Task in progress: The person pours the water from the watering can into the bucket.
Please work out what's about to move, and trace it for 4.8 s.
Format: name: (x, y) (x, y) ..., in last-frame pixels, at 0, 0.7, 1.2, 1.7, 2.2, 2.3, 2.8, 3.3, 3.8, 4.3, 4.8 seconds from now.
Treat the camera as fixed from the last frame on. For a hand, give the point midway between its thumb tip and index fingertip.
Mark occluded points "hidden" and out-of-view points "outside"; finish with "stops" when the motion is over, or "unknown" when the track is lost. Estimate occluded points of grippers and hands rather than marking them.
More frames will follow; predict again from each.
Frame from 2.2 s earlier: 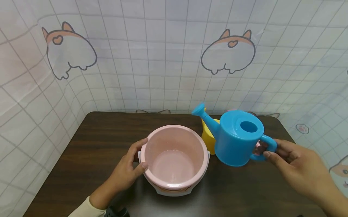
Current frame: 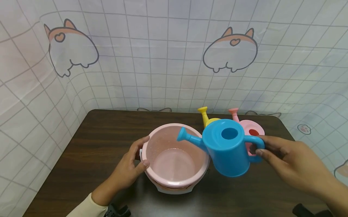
right hand: (252, 146) (249, 141) (248, 139) (247, 138) (246, 136) (247, 135) (246, 134) (245, 134) stops

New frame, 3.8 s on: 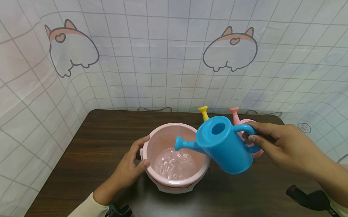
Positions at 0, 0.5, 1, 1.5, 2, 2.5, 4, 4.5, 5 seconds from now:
right hand: (245, 131) (244, 130) (244, 130) (244, 131) (244, 131) (243, 130) (239, 130) (238, 130) (237, 129)

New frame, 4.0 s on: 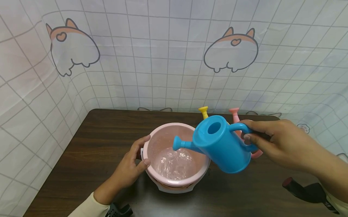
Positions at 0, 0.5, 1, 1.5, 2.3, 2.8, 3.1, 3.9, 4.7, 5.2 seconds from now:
right hand: (240, 131) (239, 130) (238, 130) (237, 129) (236, 129) (234, 129) (233, 129) (230, 129) stops

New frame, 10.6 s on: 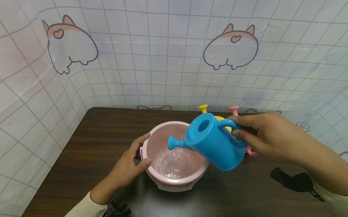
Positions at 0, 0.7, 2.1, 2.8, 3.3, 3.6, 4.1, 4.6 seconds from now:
right hand: (230, 128) (230, 128) (228, 128) (227, 126) (226, 127) (226, 127) (225, 126) (224, 124)

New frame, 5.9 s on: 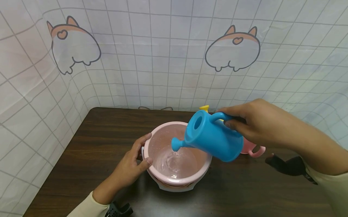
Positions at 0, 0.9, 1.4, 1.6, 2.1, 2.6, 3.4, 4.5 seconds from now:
blue watering can: (214, 137) (212, 136) (210, 136) (209, 136) (207, 136) (205, 136) (211, 137) (212, 138)
right hand: (220, 119) (213, 119) (206, 117) (203, 116) (199, 117) (196, 117) (208, 116) (202, 120)

